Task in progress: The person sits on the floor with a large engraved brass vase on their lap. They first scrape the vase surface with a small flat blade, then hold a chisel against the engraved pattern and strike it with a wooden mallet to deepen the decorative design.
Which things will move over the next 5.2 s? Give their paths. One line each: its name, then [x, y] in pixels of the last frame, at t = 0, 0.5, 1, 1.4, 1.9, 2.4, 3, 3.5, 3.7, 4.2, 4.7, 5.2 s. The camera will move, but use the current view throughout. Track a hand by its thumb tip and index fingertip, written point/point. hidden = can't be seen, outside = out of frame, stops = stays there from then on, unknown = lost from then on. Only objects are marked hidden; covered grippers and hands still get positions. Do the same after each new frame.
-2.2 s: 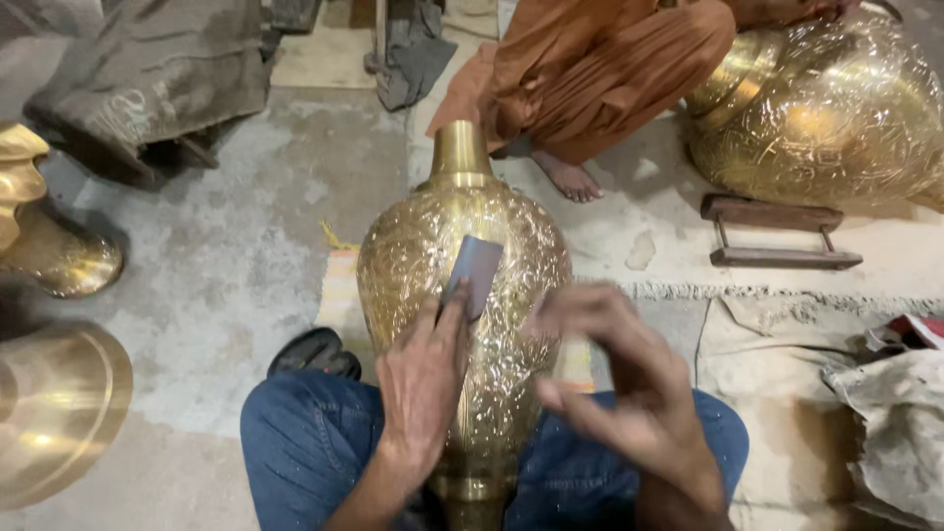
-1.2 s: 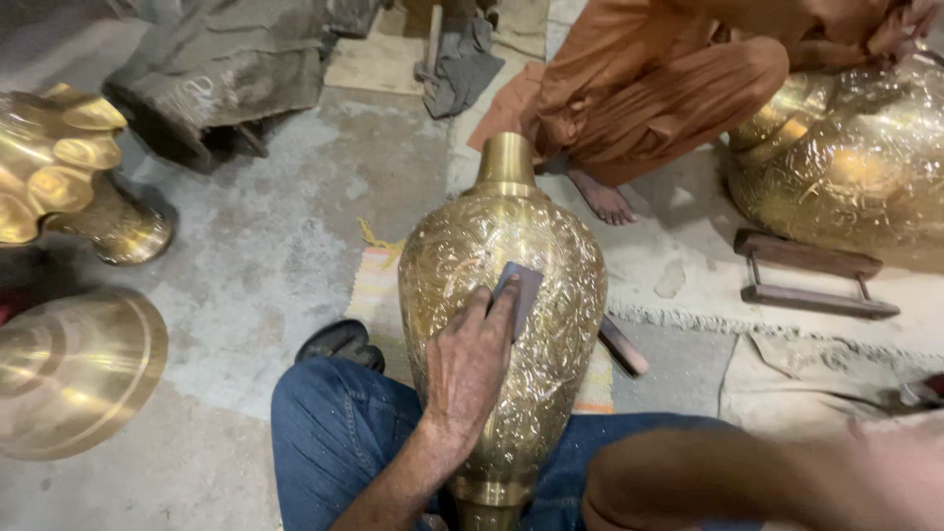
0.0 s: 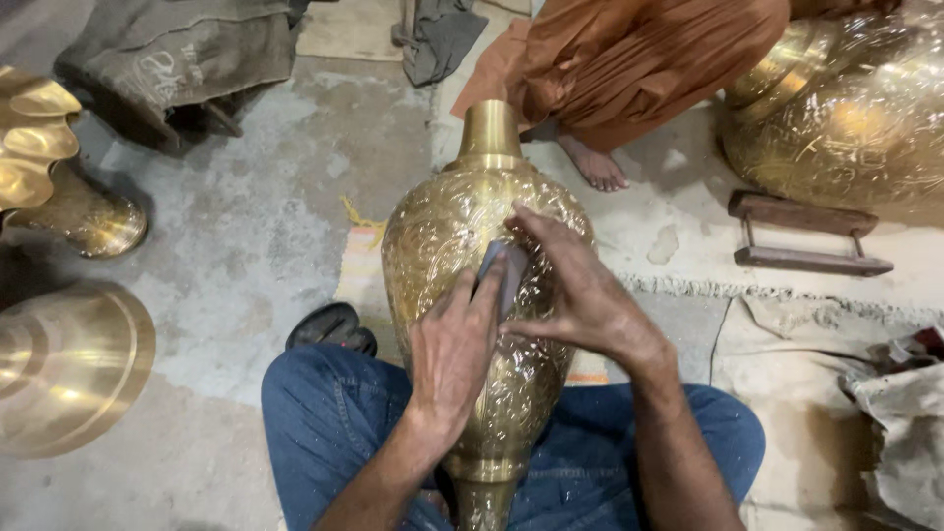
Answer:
left hand: [485, 312]/[490, 269] [492, 316]/[491, 285] [487, 327]/[486, 286] [483, 326]/[480, 281] [482, 311]/[481, 274] [485, 325]/[481, 282] [484, 317]/[482, 270] [480, 313]/[481, 272] [484, 315]/[482, 273] [481, 317]/[481, 278] [474, 316]/[472, 277] [474, 308]/[470, 273]
right hand: [506, 335]/[521, 214] [503, 353]/[509, 240] [496, 335]/[511, 239] [484, 332]/[504, 233] [486, 333]/[505, 235] [483, 334]/[509, 232] [485, 335]/[510, 226] [491, 339]/[510, 228] [486, 337]/[508, 231] [483, 330]/[521, 233] [483, 329]/[516, 229] [479, 326]/[516, 223]

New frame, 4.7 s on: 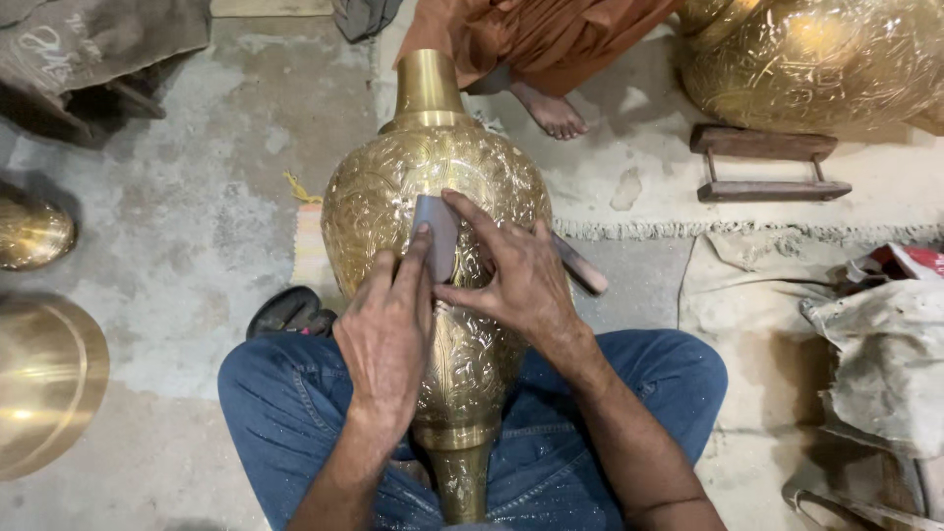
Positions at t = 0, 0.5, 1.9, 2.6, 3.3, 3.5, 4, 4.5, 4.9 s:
left hand: [423, 289]/[415, 248] [423, 281]/[413, 245] [426, 263]/[418, 234] [423, 276]/[415, 237] [420, 274]/[412, 239] [419, 270]/[413, 237] [420, 282]/[409, 242] [415, 274]/[407, 240] [417, 221]/[411, 183]

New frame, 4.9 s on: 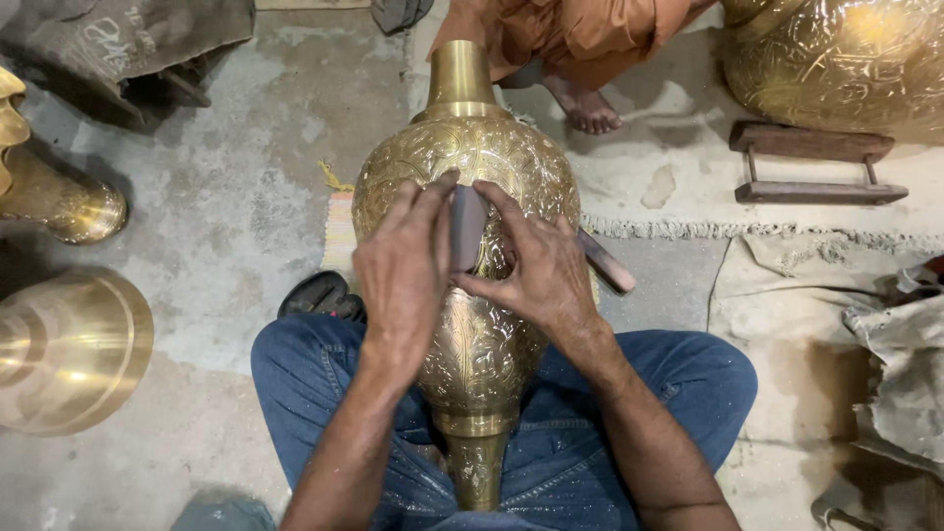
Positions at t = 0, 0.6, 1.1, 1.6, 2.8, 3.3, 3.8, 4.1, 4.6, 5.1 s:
left hand: [450, 212]/[447, 175] [430, 265]/[433, 229] [440, 267]/[433, 228] [433, 268]/[437, 229] [436, 272]/[439, 225] [433, 260]/[424, 245] [430, 261]/[429, 240] [430, 260]/[428, 244] [430, 263]/[425, 242] [432, 256]/[429, 234]

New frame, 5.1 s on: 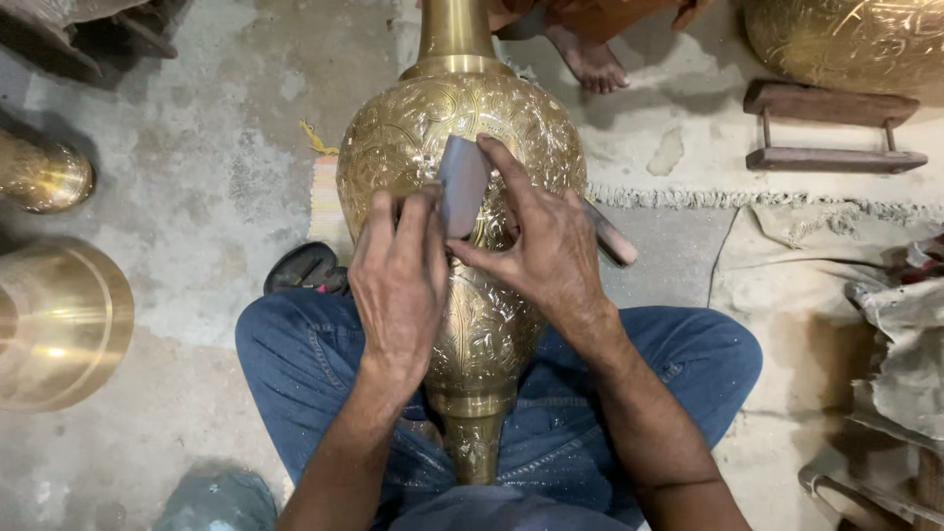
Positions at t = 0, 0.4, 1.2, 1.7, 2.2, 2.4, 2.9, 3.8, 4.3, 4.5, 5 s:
left hand: [430, 229]/[426, 204] [427, 234]/[423, 213] [430, 235]/[425, 212] [427, 240]/[421, 226] [429, 239]/[424, 215] [429, 225]/[425, 205] [426, 228]/[419, 204] [424, 243]/[419, 219] [426, 234]/[421, 214] [426, 242]/[419, 215] [431, 226]/[424, 203]

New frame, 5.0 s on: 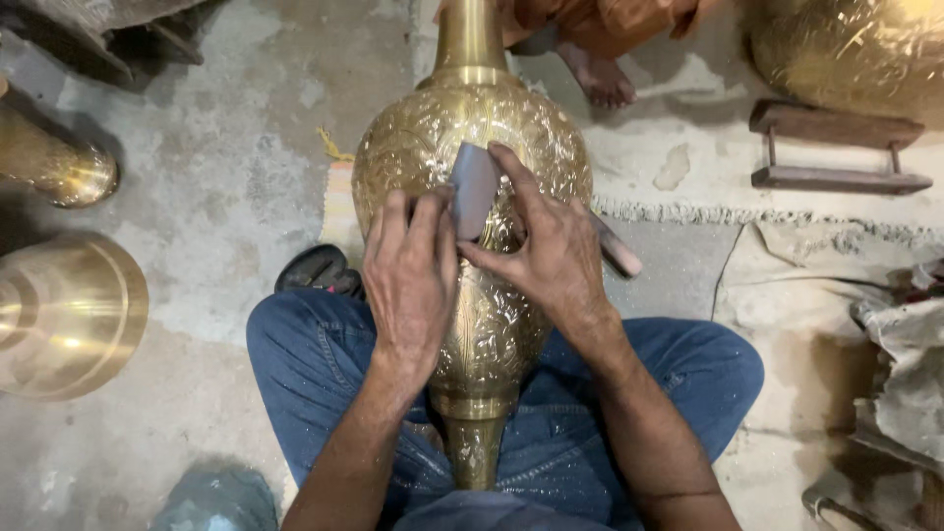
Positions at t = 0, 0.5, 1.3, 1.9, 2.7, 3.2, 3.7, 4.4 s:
left hand: [443, 227]/[437, 205] [437, 242]/[431, 223] [441, 232]/[435, 215] [437, 237]/[434, 213] [427, 225]/[429, 209] [440, 233]/[436, 207] [441, 242]/[436, 205] [449, 238]/[446, 204]

